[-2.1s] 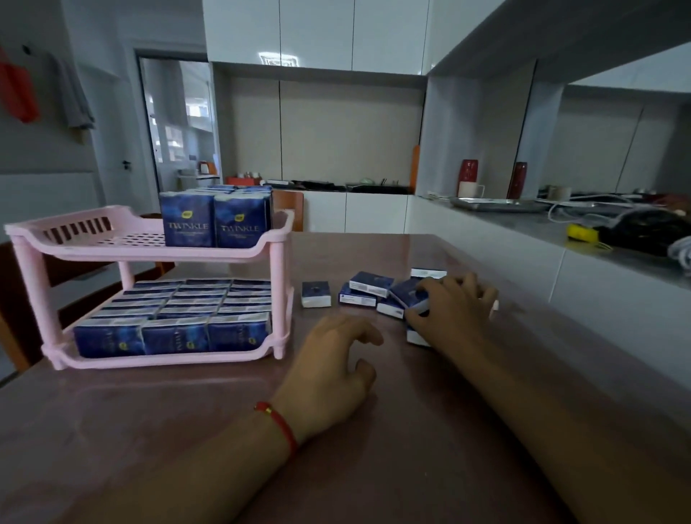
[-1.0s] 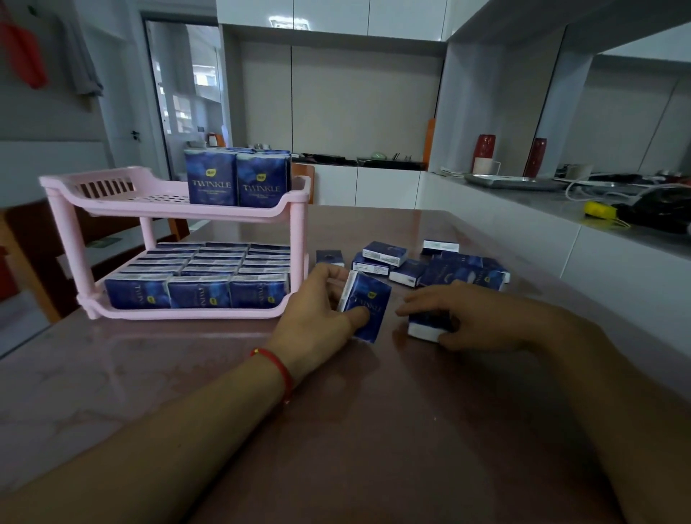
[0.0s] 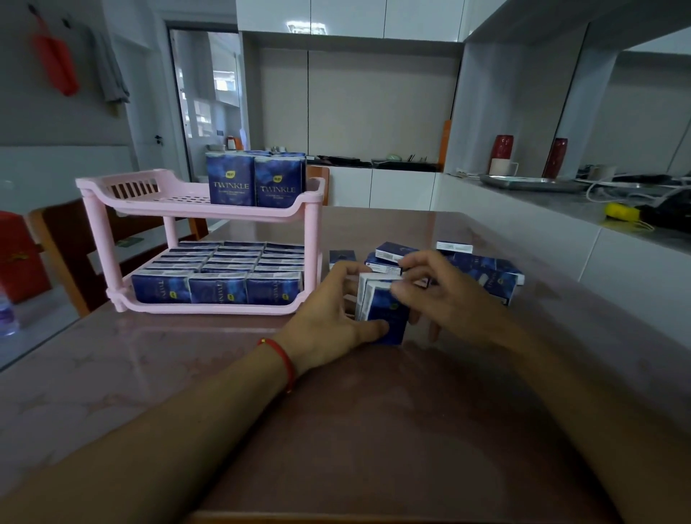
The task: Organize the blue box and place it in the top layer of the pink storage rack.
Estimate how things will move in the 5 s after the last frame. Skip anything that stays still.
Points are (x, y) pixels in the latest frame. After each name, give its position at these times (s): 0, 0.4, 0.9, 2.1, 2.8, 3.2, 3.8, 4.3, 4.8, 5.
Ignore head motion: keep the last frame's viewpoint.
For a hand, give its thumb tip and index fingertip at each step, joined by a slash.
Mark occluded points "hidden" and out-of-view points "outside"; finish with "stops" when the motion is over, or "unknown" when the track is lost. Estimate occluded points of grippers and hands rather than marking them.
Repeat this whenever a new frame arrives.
blue Twinkle tissue pack: (368, 294) (358, 285) (129, 127) (213, 152) stops
blue Twinkle tissue pack: (389, 313) (366, 319) (147, 167) (219, 179) (217, 179) (201, 163) stops
blue Twinkle tissue pack: (475, 271) (475, 271) (475, 271) (475, 271) (475, 271) (475, 271) (451, 283) (397, 298) (376, 297) (368, 296)
blue Twinkle tissue pack: (501, 286) (501, 286) (501, 286) (501, 286) (501, 286) (501, 286) (501, 286) (501, 286) (466, 294) (438, 264)
left hand: (387, 327)/(373, 274) (367, 319)/(364, 267) (140, 168)/(142, 133) (212, 187)/(223, 154) (199, 179)/(206, 134) (226, 193)/(223, 151) (367, 315)/(385, 289) (401, 319)/(400, 283) (386, 310)/(378, 285) (377, 298)/(370, 282)
right hand: (392, 284)/(397, 271) (373, 315)/(376, 277) (299, 195)/(292, 194) (282, 242)/(304, 193) (290, 239)/(313, 196) (344, 257)/(366, 233) (449, 296)/(469, 268) (416, 259)/(404, 289) (446, 292)/(470, 295) (432, 287)/(439, 250)

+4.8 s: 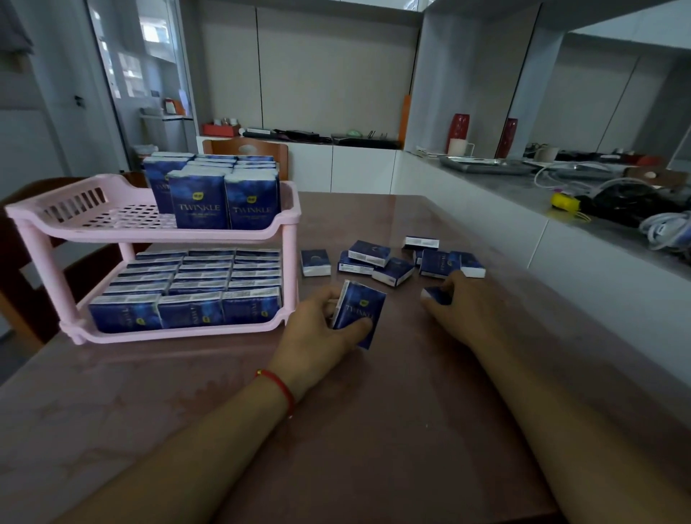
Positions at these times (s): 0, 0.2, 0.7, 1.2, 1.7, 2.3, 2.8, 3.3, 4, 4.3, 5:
blue Twinkle tissue pack: (358, 313) (350, 312) (342, 305) (356, 301) (243, 270) (131, 154) (151, 162) (154, 163) (156, 161) stops
blue Twinkle tissue pack: (437, 295) (415, 277) (369, 313) (360, 330) (254, 311) (135, 188) (152, 194) stops
left hand: (368, 323)/(359, 299) (359, 312)/(350, 295) (362, 334)/(352, 293) (359, 345)/(357, 286) (252, 327)/(247, 268) (129, 204)/(137, 158) (153, 220)/(140, 139) (162, 227)/(164, 179) (161, 226)/(176, 193) (136, 206)/(137, 153) (355, 324)/(361, 302)
right hand: (419, 294)/(440, 294) (410, 299)/(416, 262) (367, 324)/(366, 263) (359, 337)/(361, 291) (350, 330)/(337, 295) (297, 319)/(283, 285) (299, 326)/(283, 290) (299, 327)/(283, 292) (301, 326)/(284, 293) (310, 314)/(303, 286) (382, 293)/(397, 277)

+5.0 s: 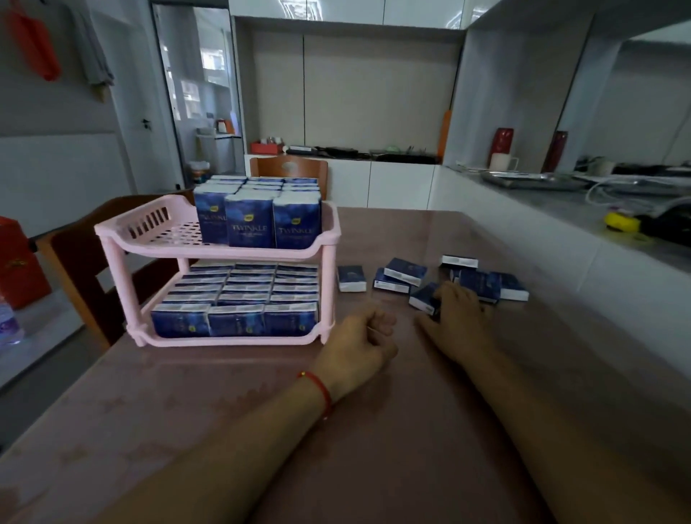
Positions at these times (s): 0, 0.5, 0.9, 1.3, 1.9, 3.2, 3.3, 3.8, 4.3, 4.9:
blue Twinkle tissue pack: (428, 299) (381, 326) (375, 328) (383, 327) (391, 331) (198, 185) (205, 189) stops
blue Twinkle tissue pack: (405, 270) (405, 270) (405, 270) (410, 277) (420, 352) (200, 219) (204, 221) (210, 221) (203, 220) (203, 220)
left hand: (389, 344)/(396, 322) (388, 329)/(385, 305) (377, 329)/(374, 304) (387, 331)/(382, 298) (392, 346)/(404, 315) (193, 224)/(197, 187) (199, 234)/(202, 192) (210, 241)/(201, 188) (362, 363)/(381, 329) (406, 349)/(417, 322)
right hand: (417, 313)/(433, 297) (381, 358)/(383, 296) (416, 295)/(413, 259) (419, 291)/(413, 275) (426, 340)/(419, 302) (365, 343)/(357, 308) (365, 344)/(359, 309) (364, 347)/(357, 314) (402, 308)/(415, 294) (476, 299)/(480, 273)

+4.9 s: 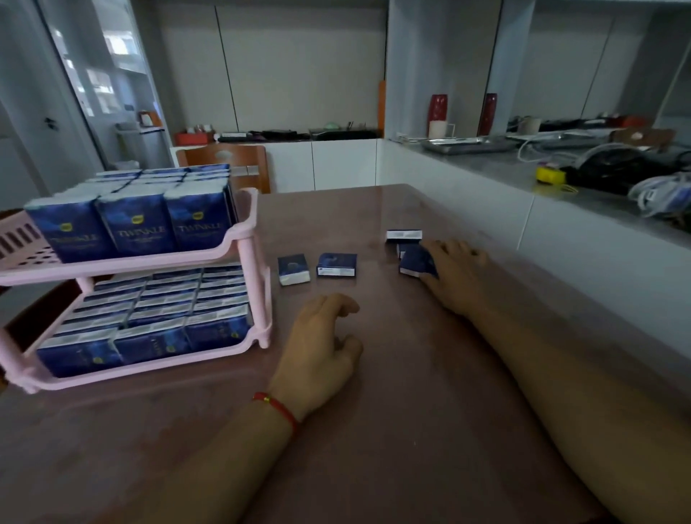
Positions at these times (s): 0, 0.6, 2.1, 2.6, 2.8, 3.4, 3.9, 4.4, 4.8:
blue Twinkle tissue pack: (419, 260) (343, 321) (321, 325) (206, 328) (46, 272) outside (61, 179) stops
blue Twinkle tissue pack: (447, 256) (443, 254) (345, 331) (237, 367) (61, 337) outside (53, 209) (32, 209) (32, 209)
left hand: (351, 338)/(360, 307) (340, 318)/(334, 288) (350, 355)/(332, 307) (251, 364)/(235, 273) (100, 331)/(88, 251) outside (66, 221)/(75, 183) outside (225, 365)/(244, 339)
right hand: (422, 271)/(424, 244) (430, 264)/(437, 244) (337, 331)/(326, 293) (234, 364)/(238, 289) (151, 288)/(150, 250) (159, 365)/(129, 358) (179, 352)/(148, 339) (222, 302)/(218, 326) (329, 277)/(341, 279)

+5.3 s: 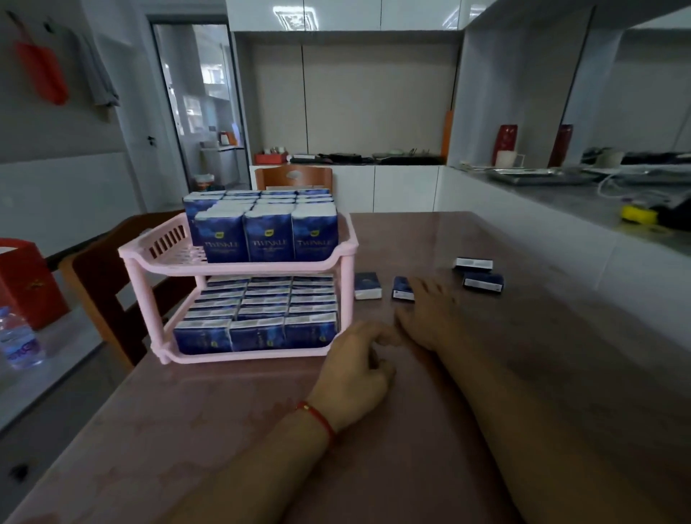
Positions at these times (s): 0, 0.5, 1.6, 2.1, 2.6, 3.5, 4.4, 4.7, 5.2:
blue Twinkle tissue pack: (405, 288) (420, 308) (377, 338) (402, 362) (354, 346) (183, 198) (195, 200) stops
blue Twinkle tissue pack: (367, 285) (367, 285) (414, 328) (428, 386) (359, 393) (183, 231) stops
left hand: (384, 364)/(398, 343) (392, 348)/(386, 324) (381, 349)/(364, 293) (429, 403)/(409, 333) (358, 395)/(341, 337) (179, 230)/(182, 198) (188, 237)/(188, 189) (175, 226)/(168, 173) (427, 353)/(434, 327)
right hand: (399, 304)/(410, 277) (425, 280)/(425, 300) (416, 326)/(414, 331) (418, 340)/(430, 335) (361, 390)/(356, 332) (340, 344)/(327, 341) (336, 346)/(322, 344) (341, 344)/(326, 341) (429, 285)/(440, 287)

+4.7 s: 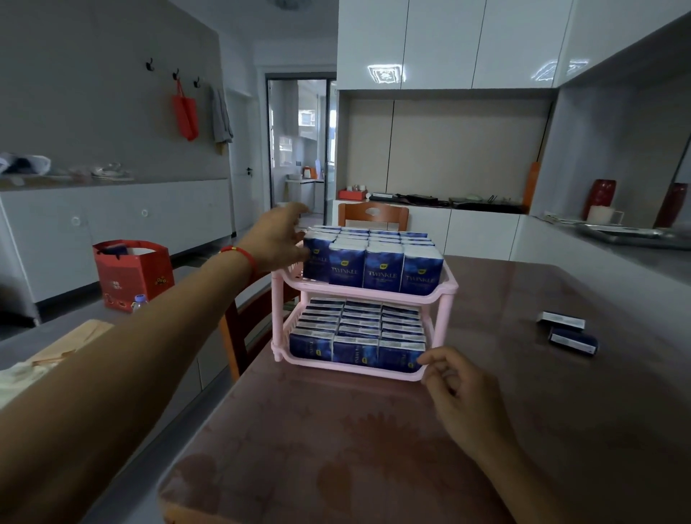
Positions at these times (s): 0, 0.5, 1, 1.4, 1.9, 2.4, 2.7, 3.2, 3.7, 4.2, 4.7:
blue Twinkle tissue pack: (573, 341) (573, 341) (557, 332) (566, 378) (615, 378) (616, 371) (562, 383) (468, 378) (300, 242) (309, 259) (311, 263)
blue Twinkle tissue pack: (561, 322) (561, 322) (543, 319) (527, 351) (539, 359) (530, 356) (530, 358) (436, 359) (293, 214) (310, 240) (315, 241)
left hand: (305, 252)/(306, 211) (520, 396)/(525, 373) (504, 396)/(514, 363) (508, 399)/(510, 364) (519, 373)/(536, 333) (519, 336)/(520, 360) (521, 356)/(531, 367) (463, 396)/(456, 329) (302, 259)/(300, 222) (314, 273)/(305, 262) (316, 277)/(314, 251)
right hand: (432, 372)/(421, 367) (517, 333)/(528, 337) (534, 335)/(547, 319) (547, 382)/(545, 364) (616, 363)/(572, 359) (606, 364)/(597, 343) (559, 378)/(558, 338) (453, 396)/(459, 338) (304, 239)/(304, 208) (310, 259)/(314, 230) (404, 272)/(406, 239)

